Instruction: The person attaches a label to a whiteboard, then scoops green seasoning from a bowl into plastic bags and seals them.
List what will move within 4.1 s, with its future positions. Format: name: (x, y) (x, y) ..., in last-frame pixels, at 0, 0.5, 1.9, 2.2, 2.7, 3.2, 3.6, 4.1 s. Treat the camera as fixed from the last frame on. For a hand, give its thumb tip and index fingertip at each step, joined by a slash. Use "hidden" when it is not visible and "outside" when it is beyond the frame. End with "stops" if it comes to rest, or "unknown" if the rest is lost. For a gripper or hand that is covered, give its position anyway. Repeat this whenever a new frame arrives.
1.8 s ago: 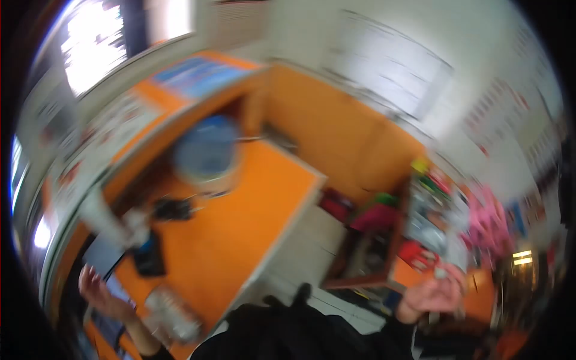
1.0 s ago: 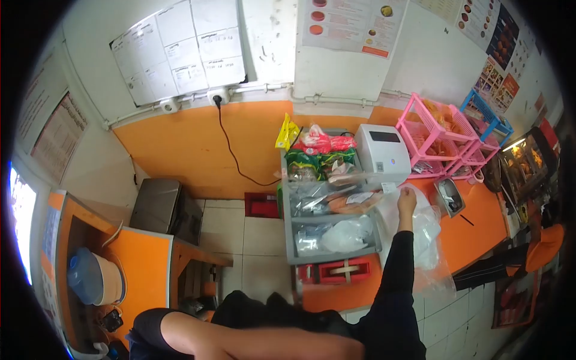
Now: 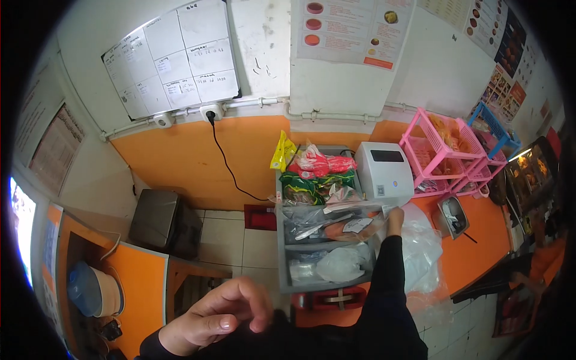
white printed label: (388, 211) (389, 209) (392, 206) (394, 206) (380, 204) (190, 237) (115, 203) (97, 192)
left hand: (227, 324)/(257, 315) (225, 311)/(255, 304) unknown
right hand: (392, 206)/(391, 210) (393, 204)/(397, 206) (387, 205)/(396, 205) (385, 210)/(400, 201) (368, 222)/(404, 194) (184, 255)/(183, 232) (115, 217)/(109, 203) (94, 198)/(90, 193)

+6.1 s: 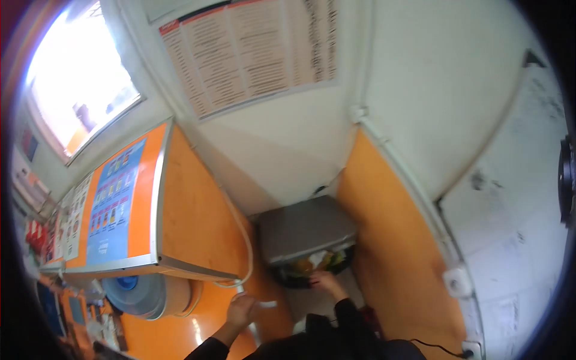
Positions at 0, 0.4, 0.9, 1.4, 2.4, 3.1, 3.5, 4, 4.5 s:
white printed label: (267, 305) (330, 348) outside (464, 242) (478, 204) (481, 204) (533, 260) hidden hidden
grey trash bin lid: (306, 229) (301, 257) (301, 257) (301, 257) (301, 257) (301, 257) (301, 257) hidden hidden
left hand: (257, 305)/(256, 302) (312, 315)/(316, 320) (325, 350)/(323, 359) (261, 317)/(258, 304) (257, 313)/(254, 306) (256, 314)/(254, 308) (255, 320)/(254, 313) outside outside
right hand: (314, 274)/(311, 274) (358, 301)/(341, 302) (389, 358)/(395, 340) (461, 235)/(465, 230) (468, 205)/(471, 195) (468, 203)/(471, 196) outside unknown

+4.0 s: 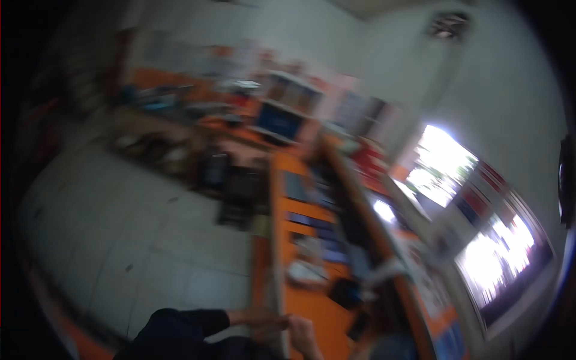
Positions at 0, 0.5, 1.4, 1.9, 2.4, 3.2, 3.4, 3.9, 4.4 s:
left hand: (269, 325)/(272, 321) (131, 269)/(128, 268) (118, 146)/(118, 153) (117, 134)/(119, 141) (121, 112)/(120, 114) (170, 94)/(171, 95) (172, 101)/(171, 101) (174, 99)/(174, 98) (178, 97)/(177, 96)
right hand: (281, 320)/(277, 322) (198, 220)/(199, 229) (204, 184)/(207, 184) (163, 127)/(164, 127) (175, 101)/(175, 102) (205, 107)/(206, 105) (202, 109)/(206, 107) (198, 105)/(199, 104) (194, 109)/(197, 109)

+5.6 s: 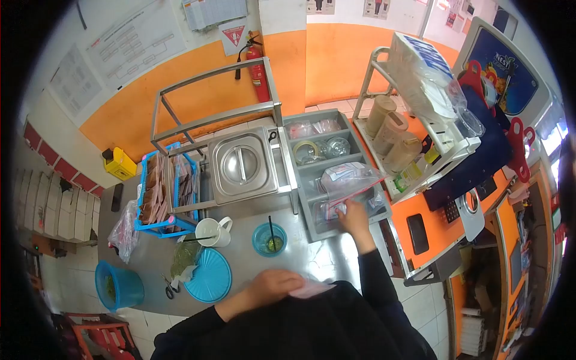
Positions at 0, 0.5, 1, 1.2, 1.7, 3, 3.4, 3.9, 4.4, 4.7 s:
bunch of small clear plastic bags: (311, 289) (297, 287) (311, 297) (304, 296) (301, 290) (270, 291) (237, 300) (148, 311) (103, 305) (133, 273)
left hand: (292, 290)/(300, 283) (288, 296)/(287, 275) (293, 300)/(297, 288) (287, 300)/(290, 290) (285, 296)/(286, 286) (270, 300)/(269, 289) (244, 309)/(240, 297) (172, 308)/(165, 294) (115, 300)/(108, 286) (91, 278)/(86, 268)
right hand: (331, 213)/(338, 206) (338, 222)/(345, 212) (359, 227)/(367, 214) (369, 201)/(376, 192) (377, 198)/(380, 191) (311, 192)/(310, 185) (344, 162)/(348, 157) (168, 306)/(160, 302) (128, 305)/(122, 300) (151, 273)/(152, 265)

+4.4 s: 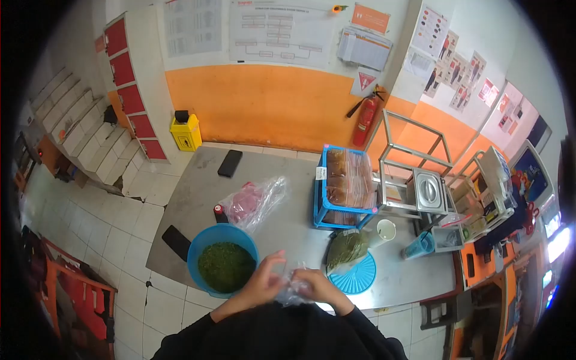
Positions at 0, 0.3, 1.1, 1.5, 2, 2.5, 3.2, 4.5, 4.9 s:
bunch of small clear plastic bags: (292, 286) (304, 254) (308, 244) stops
blue tub of green seasoning: (223, 261) (225, 261) (257, 254) (257, 254) (257, 254) (257, 254) (265, 257) (257, 256) (257, 256)
large crumpled clear plastic bag: (255, 202) (255, 202) (258, 196) (264, 201) (216, 220) (213, 254) (213, 253) (201, 233) (201, 233)
left hand: (285, 282)/(283, 261) (211, 242)/(203, 224) (257, 211)/(255, 200) (241, 207)/(244, 199) (189, 219)/(191, 215) (210, 272)/(210, 252) (227, 272)/(226, 251) (222, 242)/(222, 231) (250, 267)/(254, 257)
right hand: (298, 289)/(293, 282) (305, 257)/(309, 249) (304, 257)/(318, 243) (314, 260)/(328, 246) (223, 238)/(221, 225) (225, 266)/(214, 243) (281, 251)/(291, 231) (309, 249)/(313, 248) (323, 247)/(327, 247)

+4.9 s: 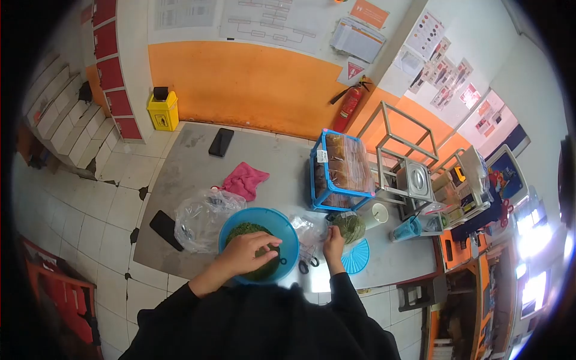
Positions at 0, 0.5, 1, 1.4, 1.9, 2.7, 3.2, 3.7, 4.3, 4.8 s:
single small clear plastic bag: (324, 236) (325, 251) (327, 294) (370, 327) outside outside outside outside stops
left hand: (275, 253)/(279, 241) (294, 273)/(298, 253) (322, 296)/(324, 288) (364, 326)/(363, 319) outside outside outside outside outside outside
right hand: (328, 229)/(331, 229) (330, 247)/(330, 242) (338, 300)/(340, 297) (363, 338)/(366, 340) outside outside outside outside outside outside

